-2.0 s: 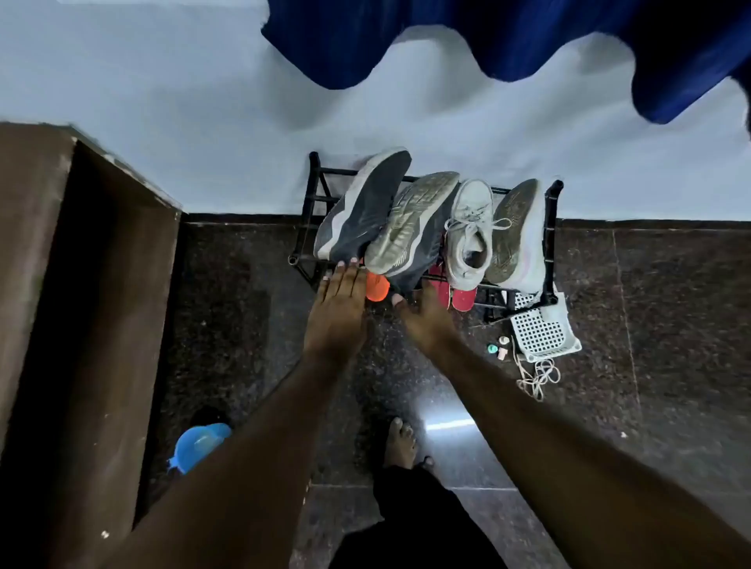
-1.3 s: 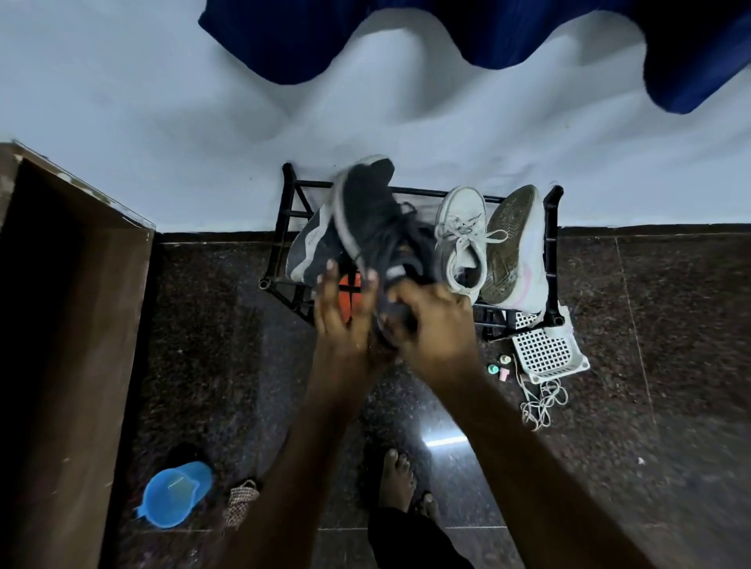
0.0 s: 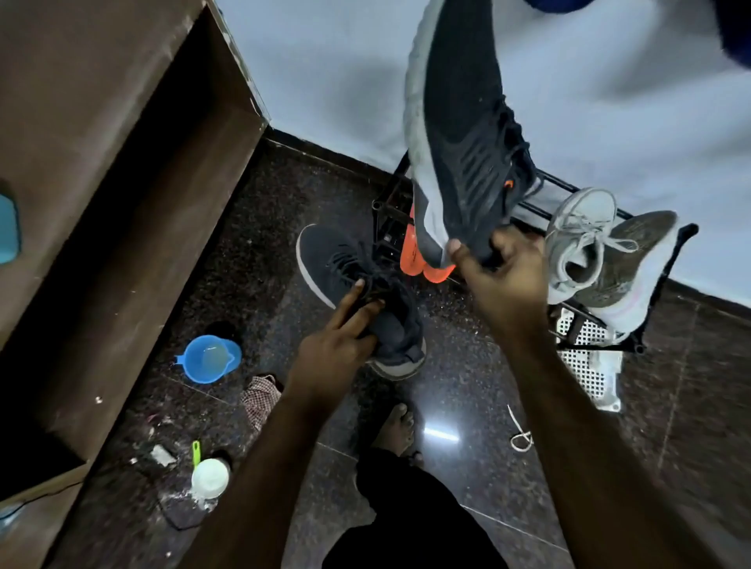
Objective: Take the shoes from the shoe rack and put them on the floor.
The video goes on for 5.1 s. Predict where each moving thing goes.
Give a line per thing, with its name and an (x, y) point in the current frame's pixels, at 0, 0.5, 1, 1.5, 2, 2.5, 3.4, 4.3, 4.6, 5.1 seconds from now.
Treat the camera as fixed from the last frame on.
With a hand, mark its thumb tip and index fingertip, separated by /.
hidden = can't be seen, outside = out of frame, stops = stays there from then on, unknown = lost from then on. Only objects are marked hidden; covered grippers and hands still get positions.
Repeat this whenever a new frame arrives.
dark sneaker: (358, 299) (386, 377) (421, 334) (428, 348) (428, 348) (415, 339) (407, 338) stops
dark sneaker: (467, 135) (467, 397) (461, 362) (407, 327) (377, 334) (379, 333) (371, 328) stops
white sneaker: (578, 244) (578, 244) (578, 244) (578, 244) hidden hidden (568, 239) (498, 315) (465, 372) (453, 360)
white sneaker: (634, 270) (634, 270) (634, 270) hidden hidden hidden (625, 268) (565, 331) (515, 409) (487, 384)
left hand: (371, 339)/(366, 354) (386, 419)/(389, 417) (406, 394)/(419, 384) (373, 349)/(386, 354) (363, 370)/(366, 366) (368, 362)/(364, 337) (578, 311)/(590, 286) (482, 380)/(493, 365) (454, 447)/(460, 436) (442, 405)/(443, 407)
right hand: (454, 239)/(463, 244) (445, 425)/(467, 445) (447, 382)/(462, 388) (394, 378)/(399, 367) (372, 388)/(365, 371) (417, 383)/(429, 364) (601, 329)/(611, 319) (540, 397)/(555, 394) (491, 451)/(505, 456) (470, 418)/(478, 418)

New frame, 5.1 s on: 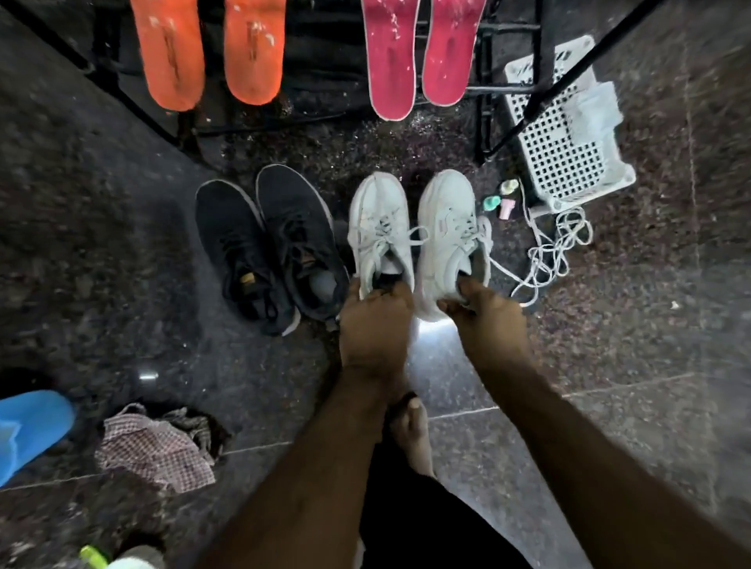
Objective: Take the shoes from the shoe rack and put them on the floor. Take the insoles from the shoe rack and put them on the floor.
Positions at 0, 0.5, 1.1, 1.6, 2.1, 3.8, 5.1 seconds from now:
white sneaker: (380, 232) (370, 217) (373, 245) stops
white sneaker: (447, 241) (430, 227) (432, 244) stops
orange insole: (169, 49) (169, 49) (169, 49) (172, 25) outside (320, 341) (303, 336)
orange insole: (255, 49) (255, 49) (255, 49) outside outside (371, 343) (357, 347)
left hand: (387, 308)/(391, 310) (379, 301)/(380, 289) (244, 172)/(235, 154) unknown
right hand: (441, 303)/(453, 297) (423, 287)/(430, 271) (297, 189)/(292, 171) outside (303, 55)/(284, 40) (391, 401)/(398, 388) (421, 389)/(427, 368)

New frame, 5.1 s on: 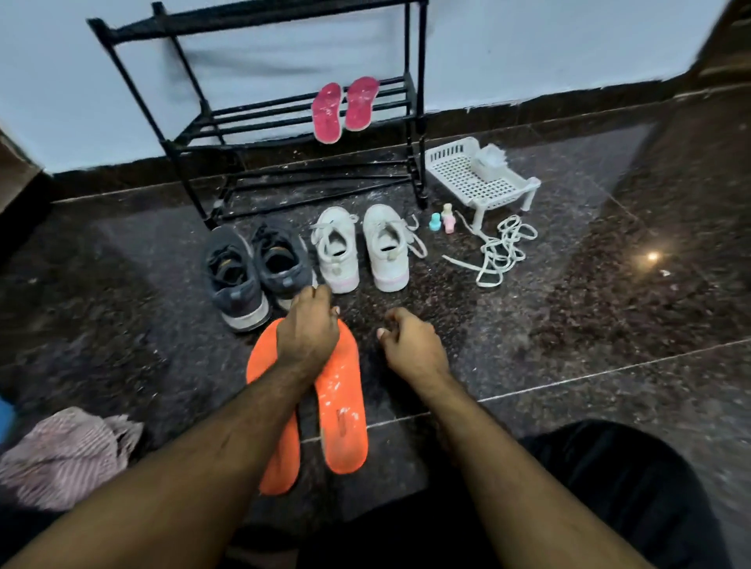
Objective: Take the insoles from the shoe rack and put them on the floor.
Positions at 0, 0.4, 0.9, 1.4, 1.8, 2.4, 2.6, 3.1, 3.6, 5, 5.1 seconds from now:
pink insole: (327, 113) (327, 113) (330, 117) (323, 115) (335, 192) (394, 354) (388, 357) (396, 367) stops
pink insole: (360, 103) (360, 103) (358, 106) (364, 110) (407, 166) (429, 337) (438, 346) (446, 339) stops
white plastic basket tray: (479, 178) (479, 178) (479, 178) (479, 178) (479, 178) (479, 178) (479, 178) (479, 178) (479, 178) (499, 166) (509, 173)
pack of paper towels: (488, 162) (488, 162) (488, 162) (488, 162) (488, 162) (488, 162) (488, 162) (488, 162) (488, 162) (515, 148) (528, 154)
left hand: (334, 312)/(327, 301) (346, 213)/(338, 204) (308, 103)/(302, 106) (316, 124)/(315, 119) (328, 207)/(328, 194) (383, 361)/(378, 349) (381, 362)/(377, 352) (381, 329)/(367, 322) (380, 316)/(384, 297) (500, 209)/(492, 201) (509, 227)/(504, 216)
right hand: (380, 331)/(386, 315) (391, 224)/(397, 219) (355, 97)/(370, 94) (369, 115)/(362, 104) (421, 181)/(411, 158) (456, 359)/(436, 335) (456, 361)/(448, 344) (424, 328)/(429, 316) (420, 315)/(425, 305) (512, 190)/(513, 200) (523, 202)/(525, 215)

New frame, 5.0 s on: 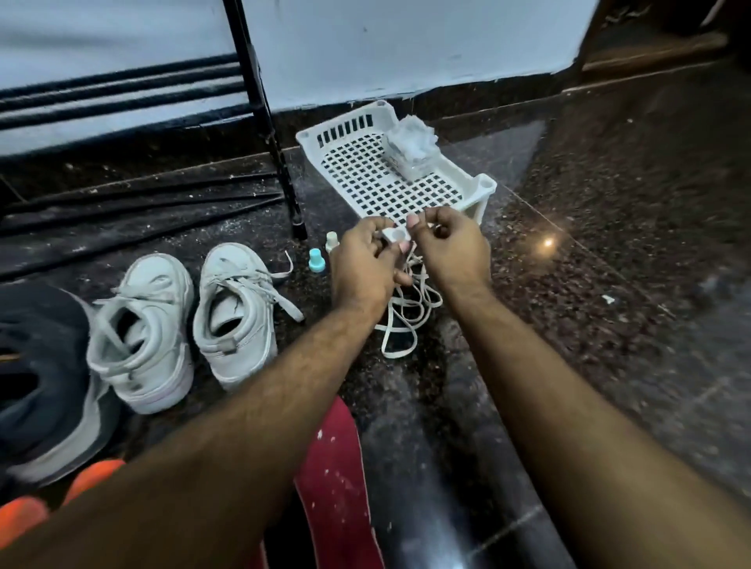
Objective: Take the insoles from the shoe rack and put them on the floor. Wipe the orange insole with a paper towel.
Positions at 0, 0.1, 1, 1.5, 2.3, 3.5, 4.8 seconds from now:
white plastic basket tray: (393, 174) (409, 184) (499, 439) (485, 450) (472, 427) stops
pack of paper towels: (411, 148) (430, 155) (538, 412) (533, 427) (494, 380) (488, 383) (506, 391)
white paper towel: hidden hidden hidden hidden (485, 361) (435, 355) (458, 368)
left hand: (399, 242)/(386, 229) (414, 273)/(404, 254) outside/(470, 529) (431, 530)/(418, 493) (477, 375)/(466, 363) (408, 341)/(401, 343) (429, 364)/(398, 350)
right hand: (411, 212)/(416, 226) (428, 234)/(435, 252) outside (530, 548)/(542, 506) (512, 357)/(527, 349) (506, 353)/(509, 346) (495, 316)/(498, 327)

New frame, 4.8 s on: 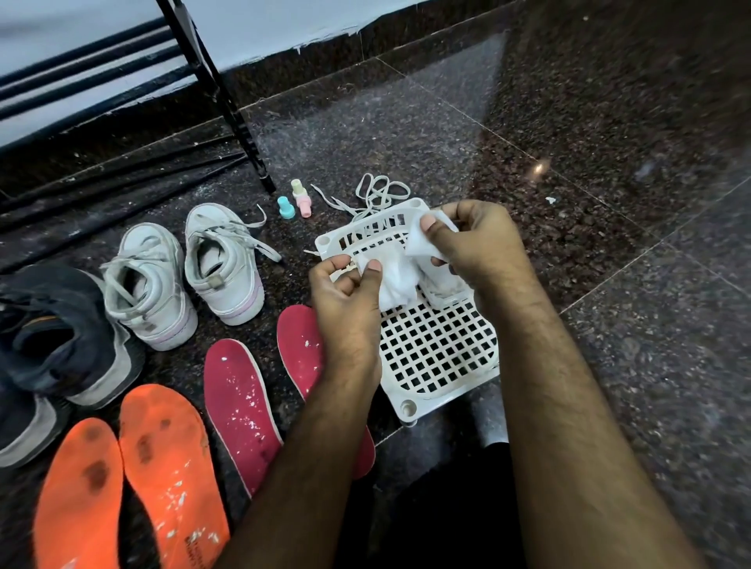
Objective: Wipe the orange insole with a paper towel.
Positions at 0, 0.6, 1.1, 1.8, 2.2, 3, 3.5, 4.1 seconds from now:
orange insole: (80, 499) (80, 499) (80, 499) (80, 499) (80, 499) (141, 526) (161, 521) (220, 505)
white paper towel: (401, 264) (440, 229) (442, 240) (440, 225) (352, 278) (156, 470) (217, 473) (188, 454)
left hand: (378, 264)/(353, 259) (419, 235)/(403, 226) (422, 259)/(423, 245) (379, 252)/(385, 246) (297, 302)/(305, 291) (64, 501)/(58, 501) (101, 465)/(50, 483) (115, 469)/(110, 484)
right hand: (424, 216)/(428, 225) (447, 223)/(450, 209) (450, 228)/(449, 226) (444, 222)/(443, 207) (348, 285)/(349, 269) (173, 475)/(152, 461) (223, 461)/(214, 466) (189, 464)/(187, 454)

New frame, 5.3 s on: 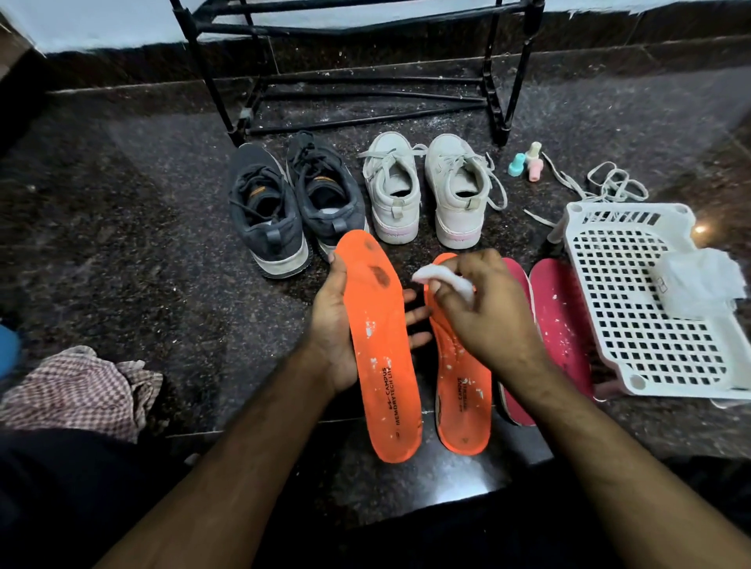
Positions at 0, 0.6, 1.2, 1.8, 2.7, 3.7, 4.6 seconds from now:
orange insole: (379, 346) (381, 359) (382, 377) (383, 365) (383, 355) (372, 352) (369, 353)
white paper towel: (442, 278) (369, 331) (393, 313) (394, 341) (395, 332) (362, 338) (354, 339)
left hand: (334, 253)/(404, 281) (335, 259)/(400, 288) (360, 264)/(428, 279) (355, 257)/(410, 271) (351, 254)/(410, 276) (327, 262)/(405, 287) (336, 250)/(411, 286)
right hand: (436, 285)/(432, 275) (384, 340)/(364, 322) (410, 331)/(387, 323) (417, 337)/(383, 332) (385, 346)/(376, 323) (375, 346)/(357, 335) (361, 335)/(344, 328)

